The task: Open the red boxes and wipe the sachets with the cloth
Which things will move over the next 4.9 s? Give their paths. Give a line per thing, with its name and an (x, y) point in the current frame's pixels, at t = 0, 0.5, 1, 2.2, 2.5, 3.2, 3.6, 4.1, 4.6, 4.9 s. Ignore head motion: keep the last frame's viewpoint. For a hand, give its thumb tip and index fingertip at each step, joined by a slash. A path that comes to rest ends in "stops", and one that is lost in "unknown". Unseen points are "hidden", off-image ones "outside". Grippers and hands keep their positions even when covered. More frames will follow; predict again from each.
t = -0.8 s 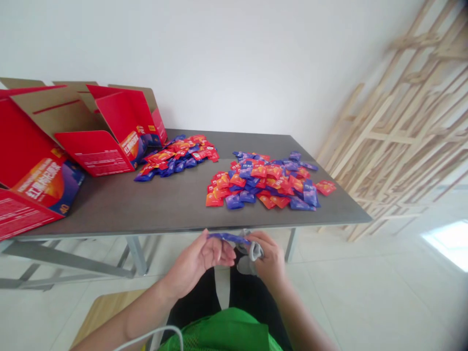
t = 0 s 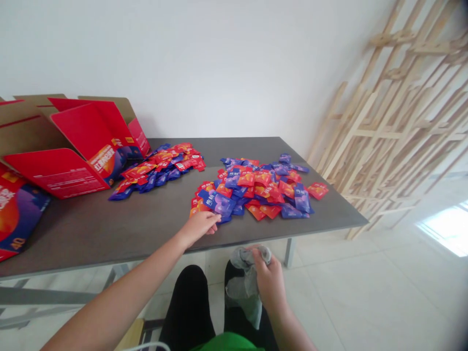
grey cloth: (247, 278) (244, 252) (233, 241) (235, 238) (186, 270) (214, 313) (243, 268) (238, 276) (244, 257) (245, 249)
red sachet: hidden hidden (199, 204) (172, 225) (190, 240) (215, 272) (200, 276) (209, 272) (228, 186) (225, 193)
left hand: (223, 212)/(221, 219) (225, 209)/(222, 196) (196, 192)/(191, 179) (172, 223)/(187, 217) (188, 263)/(196, 265) (198, 296)/(205, 274) (192, 294)/(193, 315) (197, 282)/(209, 274) (227, 198)/(228, 197) (222, 198)/(228, 187)
right hand: (253, 247)/(246, 254) (248, 225)/(244, 226) (234, 215)/(234, 218) (239, 217)/(242, 214) (188, 272)/(176, 260) (231, 247)/(224, 244) (234, 267)/(229, 251) (245, 236)/(243, 239) (252, 229)/(247, 230) (250, 223)/(247, 223)

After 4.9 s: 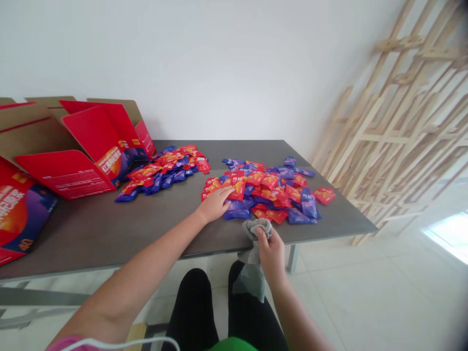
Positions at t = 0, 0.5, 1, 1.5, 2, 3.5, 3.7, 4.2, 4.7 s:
grey cloth: (253, 255) (239, 238) (236, 233) (235, 234) (234, 230) (232, 321) (241, 275) (262, 269) (261, 258)
red sachet: hidden hidden (155, 186) (162, 206) (160, 196) (212, 284) (207, 287) (235, 250) (244, 198)
red sachet: hidden hidden hidden (132, 217) (129, 227) stops
left hand: (229, 202)/(234, 191) (157, 181)/(138, 175) (158, 207)/(153, 197) (161, 216)/(141, 203) (168, 203)/(161, 192) (201, 303)/(193, 330) (205, 296)/(199, 321) (222, 264)/(214, 279) (242, 204)/(242, 209)
right hand: (258, 229)/(254, 228) (235, 221)/(234, 226) (233, 221)/(235, 227) (232, 221)/(235, 228) (232, 221)/(235, 228) (251, 243)/(242, 244) (234, 282)/(229, 270) (270, 237)/(264, 241) (267, 227)/(263, 228)

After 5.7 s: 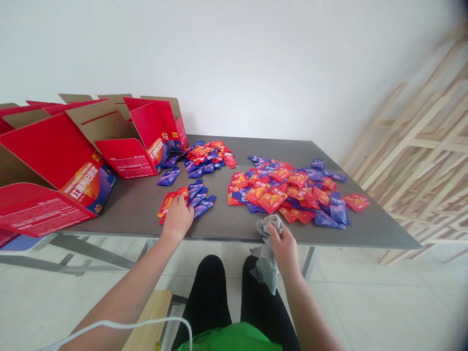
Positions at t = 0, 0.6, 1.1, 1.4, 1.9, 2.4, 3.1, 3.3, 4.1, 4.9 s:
grey cloth: (267, 250) (232, 244) (266, 239) (262, 275) (257, 246) (271, 285) (295, 259) (293, 258) (271, 268) (269, 249)
red sachet: (181, 198) (247, 239) (259, 253) (250, 266) (247, 284) (249, 280) (264, 178) (257, 193) stops
red sachet: (166, 207) (166, 207) (166, 207) (166, 207) (166, 207) (166, 207) (166, 207) (166, 207) (163, 199) (243, 266)
left hand: (190, 206)/(187, 194) (233, 262)/(239, 252) (251, 289)/(262, 256) (245, 273)/(248, 278) (248, 279)/(256, 285) (254, 260)/(255, 263) (275, 178)/(273, 181) (248, 196)/(248, 189) (166, 207)/(167, 204) (239, 267)/(247, 249)
right hand: (270, 225)/(267, 226) (234, 245)/(228, 235) (263, 241)/(255, 240) (271, 235)/(259, 238) (256, 252)/(252, 245) (258, 258)/(257, 258) (306, 238)/(296, 246) (304, 238)/(294, 246) (281, 243)/(274, 253) (269, 227)/(265, 233)

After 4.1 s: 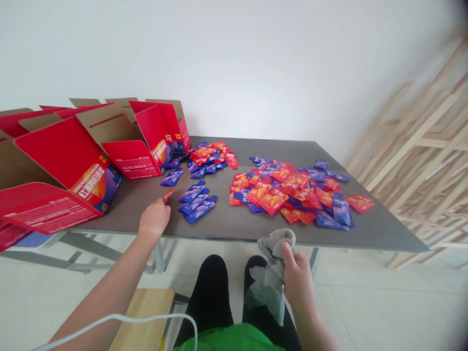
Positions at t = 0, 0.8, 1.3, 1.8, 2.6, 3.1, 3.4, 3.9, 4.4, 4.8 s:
grey cloth: (272, 268) (270, 249) (259, 289) (243, 263) (280, 277) (293, 260) (290, 257) (274, 265) (237, 243) (257, 256)
red sachet: (166, 199) (243, 266) (250, 253) (253, 258) (257, 265) (270, 180) stops
blue sachet: (200, 210) (200, 210) (200, 210) (200, 210) (200, 210) (200, 210) (200, 210) (185, 205) (251, 239) (250, 240)
left hand: (168, 207)/(170, 204) (239, 267)/(247, 249) (242, 272)/(240, 249) unknown
right hand: (282, 243)/(275, 254) (269, 228)/(266, 233) (267, 239)/(257, 237) (240, 277)/(233, 263) (278, 249)/(274, 247) (306, 239)/(295, 238) (298, 240)/(290, 238) (287, 241)/(278, 237) (241, 245)/(237, 235) (260, 240)/(256, 236)

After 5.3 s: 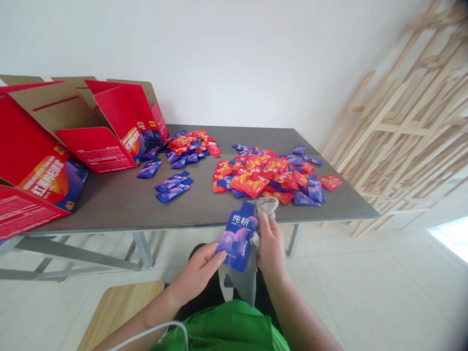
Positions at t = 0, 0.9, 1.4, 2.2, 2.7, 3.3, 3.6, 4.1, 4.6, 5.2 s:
grey cloth: (250, 261) (242, 235) (270, 226) (256, 237) (218, 232) (240, 261) (237, 272) (221, 241) (262, 234) (270, 228)
blue sachet: (238, 237) (251, 220) (264, 168) (262, 170) (262, 170) (262, 170) (262, 170) (262, 170) (262, 170) hidden
blue sachet: (173, 192) (173, 192) (173, 192) (163, 183) (232, 205) (238, 216) (243, 223) (242, 217) (241, 203) (264, 166)
left hand: (227, 249)/(235, 255) (241, 242)/(247, 241) (258, 174)/(256, 181) (173, 192)/(175, 189) (225, 229)/(227, 231) (228, 246)/(236, 225) (225, 243)/(229, 236) (227, 247)/(233, 248) (237, 213)/(242, 211) (245, 187)/(244, 191)
right hand: (265, 215)/(255, 213) (249, 234)/(243, 228) (280, 208)/(272, 211) (265, 215)/(258, 221) (218, 231)/(213, 222) (237, 223)/(236, 220) (252, 213)/(244, 218) (223, 250)/(218, 238) (279, 211)/(269, 216) (285, 211)/(276, 215)

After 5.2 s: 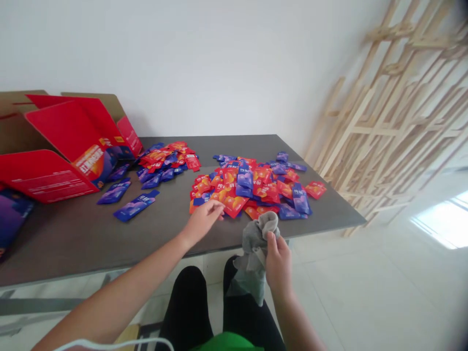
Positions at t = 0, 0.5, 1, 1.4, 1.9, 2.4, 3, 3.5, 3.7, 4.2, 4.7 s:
grey cloth: (254, 253) (234, 263) (175, 269) (214, 265) (221, 314) (216, 272) (248, 256) (248, 244) (245, 238) (245, 242) (224, 246)
blue sachet: (136, 206) (140, 203) (193, 241) (201, 250) (208, 269) (207, 279) (248, 178) (260, 180) stops
blue sachet: (114, 192) (114, 192) (114, 192) (114, 192) (114, 192) (114, 192) (114, 192) (114, 192) (116, 188) (145, 224) (203, 277)
left hand: (224, 208)/(224, 211) (147, 205)/(145, 205) (186, 266)/(192, 259) (194, 269)/(205, 249) (194, 297)/(202, 313) (204, 293)/(212, 302) (243, 182)/(242, 192) (157, 190)/(150, 181) (132, 191)/(113, 184) (129, 227)/(144, 229) (188, 278)/(206, 269)
right hand: (269, 232)/(260, 235) (245, 238)/(238, 243) (180, 268)/(175, 259) (218, 250)/(215, 241) (233, 241)/(225, 238) (212, 261)/(209, 251) (257, 229)/(252, 227) (252, 222)/(251, 222) (245, 221)/(247, 221) (245, 229)/(246, 224) (222, 239)/(222, 233)

